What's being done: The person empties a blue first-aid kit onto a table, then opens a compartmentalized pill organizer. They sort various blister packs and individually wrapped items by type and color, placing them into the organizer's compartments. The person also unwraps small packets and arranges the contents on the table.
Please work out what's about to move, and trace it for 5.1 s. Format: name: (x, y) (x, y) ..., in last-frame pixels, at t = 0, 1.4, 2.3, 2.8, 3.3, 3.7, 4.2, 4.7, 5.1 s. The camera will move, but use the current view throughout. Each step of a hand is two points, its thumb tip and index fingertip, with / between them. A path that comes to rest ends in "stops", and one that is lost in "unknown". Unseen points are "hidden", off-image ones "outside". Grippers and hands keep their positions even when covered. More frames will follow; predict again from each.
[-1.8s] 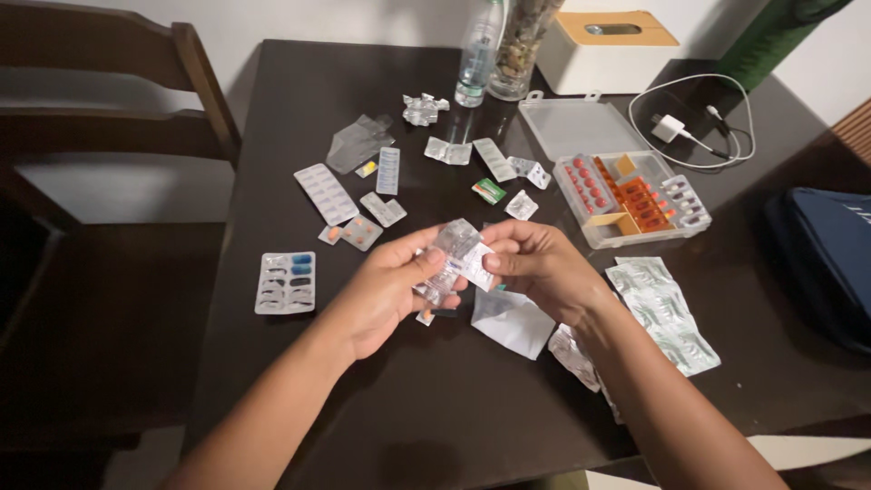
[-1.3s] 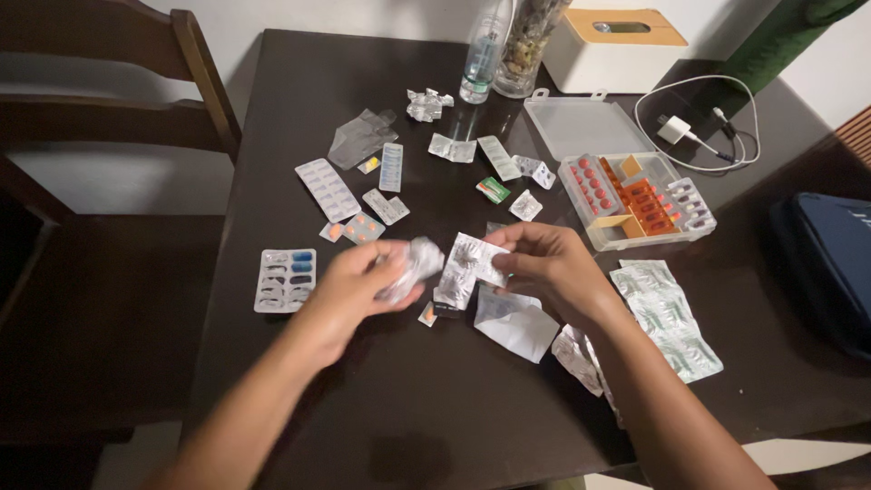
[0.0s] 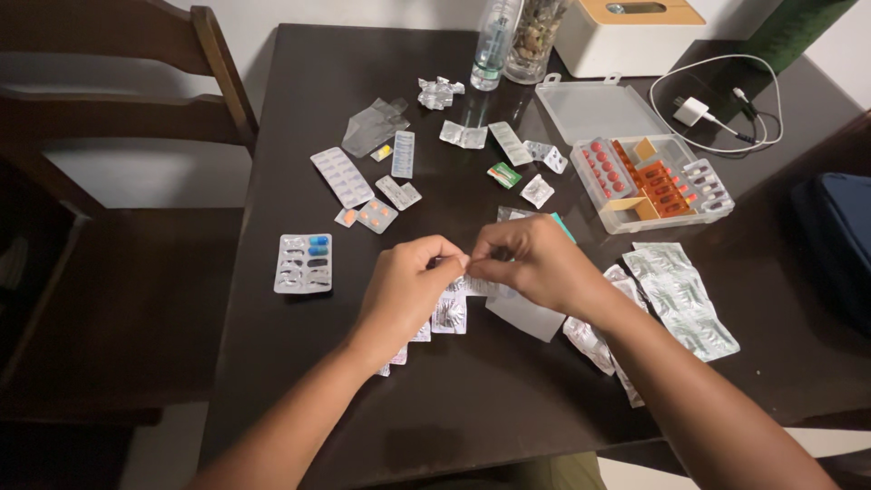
bunch of silver foil packs: (404, 347) (404, 347) (404, 347) (385, 356) (435, 268) (553, 208) (694, 121) (665, 147) (653, 146)
silver foil strip: (452, 298) (450, 283) (347, 347) (366, 374) hidden hidden hidden hidden hidden
left hand: (462, 261)/(463, 270) (456, 260)/(456, 224) (373, 328)/(382, 302) (380, 365)/(353, 307) (426, 261)/(419, 225) (528, 191)/(544, 185) (527, 189)/(538, 176) (434, 213)/(452, 212) (428, 217)/(449, 218)
right hand: (474, 272)/(481, 269) (476, 274)/(477, 262) (515, 367)/(480, 341) (407, 361)/(410, 321) (451, 266)/(441, 246) (566, 204)/(545, 180) (691, 130)/(698, 120) (662, 147)/(673, 138) (657, 149)/(657, 135)

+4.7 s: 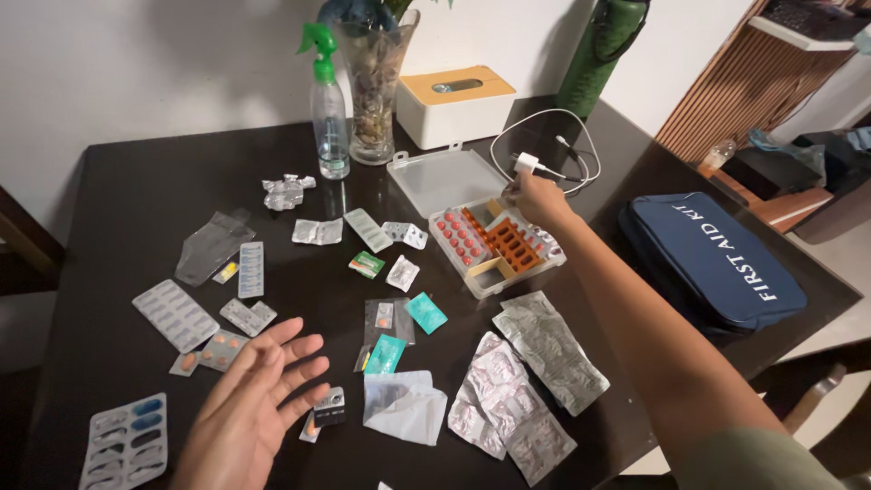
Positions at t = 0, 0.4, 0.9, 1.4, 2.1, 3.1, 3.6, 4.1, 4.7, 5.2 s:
blister pack of ten red pills: (174, 314) (174, 314) (174, 314) (174, 314) (174, 314) (174, 314) (147, 305) (177, 282) (140, 312) (140, 312)
narrow blister strip with blue-printed back: (250, 269) (250, 269) (250, 269) (250, 269) (250, 269) (265, 291) (225, 319) stops
small silver blister pack of oval pills: hidden hidden (482, 178) (367, 226) (82, 396) (45, 391) (93, 365) (94, 369) (82, 375) (70, 382)
square blister pack of orange pills: (225, 351) (225, 351) (225, 351) (225, 351) (225, 351) (225, 351) (225, 351) (225, 351) (247, 313) (306, 325)
single orange pill blister with blue back: (185, 363) (185, 363) (185, 363) (185, 363) (185, 363) (185, 363) (185, 363) (185, 363) (195, 360) (209, 355)
left hand: (267, 344)/(299, 329) (259, 351)/(296, 336) (262, 373)/(292, 347) (254, 374)/(284, 346) (155, 341)/(155, 326) (109, 360)/(94, 322) (135, 348)/(95, 316) (147, 345)/(114, 313) (198, 360)/(184, 356) (206, 361)/(204, 353)
right hand: (512, 197)/(519, 187) (508, 199)/(505, 187) (490, 186)/(482, 178) (394, 233)/(395, 196) (256, 277)/(258, 270) (310, 280)/(295, 266) (184, 324)/(186, 301) (212, 276)/(208, 261) (272, 317)/(259, 294) (338, 318)/(325, 307)

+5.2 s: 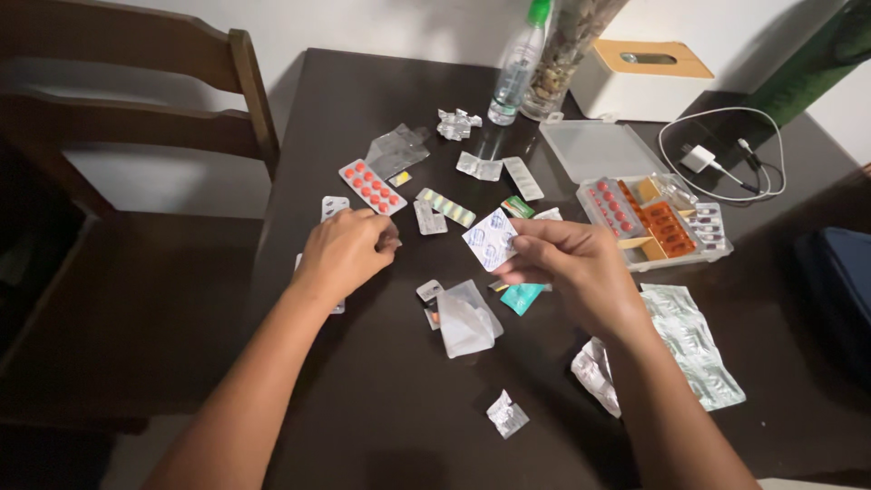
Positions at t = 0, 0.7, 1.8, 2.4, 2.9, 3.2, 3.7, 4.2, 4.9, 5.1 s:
white paper packet: (467, 318) (467, 318) (476, 242) (430, 238) (462, 279) (490, 237) (493, 235) (489, 232) (498, 227) (493, 245)
square blister pack of orange pills: (491, 240) (500, 251) (526, 227) (489, 348) stops
single orange pill blister with blue back: (393, 242) (456, 244) hidden hidden hidden hidden hidden (405, 256) stops
left hand: (391, 247)/(390, 240) (439, 234)/(459, 245) (459, 241)/(453, 225) (434, 250)/(422, 218) (473, 305)/(470, 268) (443, 240)/(445, 239) (489, 200)/(482, 177) (496, 196)/(467, 203) (465, 214)/(441, 220) (473, 238)/(461, 231)
right hand: (525, 241)/(508, 230) (529, 249)/(512, 238) (548, 231)/(521, 233) (496, 345)/(499, 342) (488, 298)/(478, 274) (522, 240)/(509, 231) (509, 258)/(469, 245) (508, 280)/(479, 243) (499, 260)/(486, 247) (487, 268)/(472, 258)

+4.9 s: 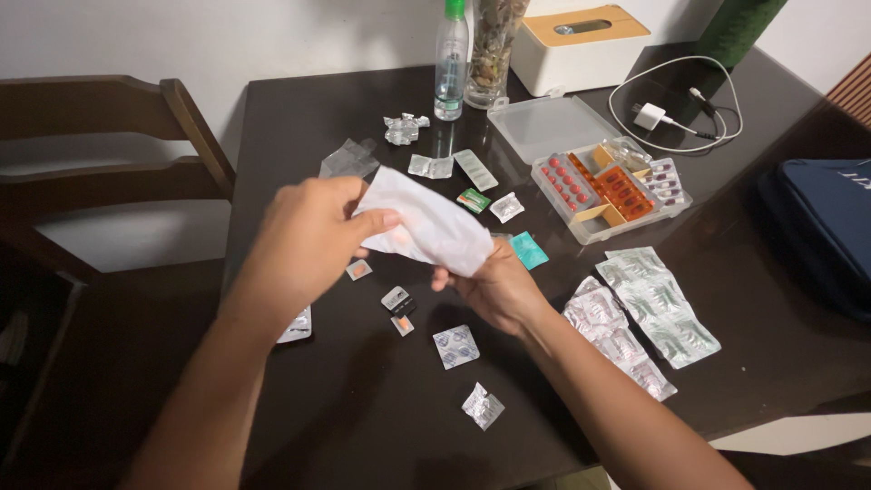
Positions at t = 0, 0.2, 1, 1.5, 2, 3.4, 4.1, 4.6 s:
white paper packet: (426, 225) (427, 243) (300, 199) (285, 140) (313, 149) stops
two-pill orange blister with blue back: hidden hidden (444, 247) (437, 281) (442, 277) (367, 283) (347, 273) (254, 242)
single yellow pill blister: (458, 280) (458, 280) (458, 280) (458, 280) (458, 280) (458, 280) (420, 288) (417, 293)
left hand: (393, 218)/(374, 227) (407, 240)/(397, 235) (263, 211)/(259, 193) (270, 149)/(275, 146) (423, 265)/(416, 238) (366, 284)/(376, 261) (338, 272)/(351, 246) (250, 250)/(244, 216)
right hand: (446, 254)/(432, 243) (438, 265)/(423, 257) (464, 246)/(452, 252) (462, 280)/(455, 274) (468, 275)/(464, 274) (473, 222)/(465, 215) (444, 274)/(432, 269) (343, 266)/(329, 258)

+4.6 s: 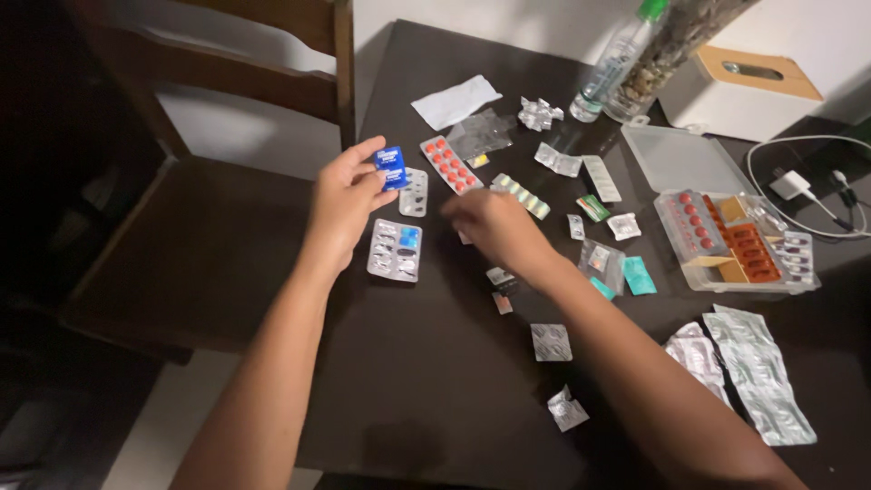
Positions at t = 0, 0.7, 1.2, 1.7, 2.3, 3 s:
small silver blister pack of oval pills: (414, 193) (460, 192) (538, 248) (524, 260) (481, 250) (485, 261)
two-pill orange blister with blue back: (391, 169) (400, 180) (426, 204) (433, 208) stops
left hand: (382, 175)/(385, 141) (390, 184)/(397, 155) (416, 189)/(423, 184) (516, 255)/(525, 242) (480, 249)/(485, 232) (486, 259)/(493, 233)
right hand: (457, 222)/(446, 210) (475, 208)/(463, 191) (566, 285)/(557, 268) (573, 247)/(555, 244) (551, 310)/(540, 282) (576, 332)/(566, 316)

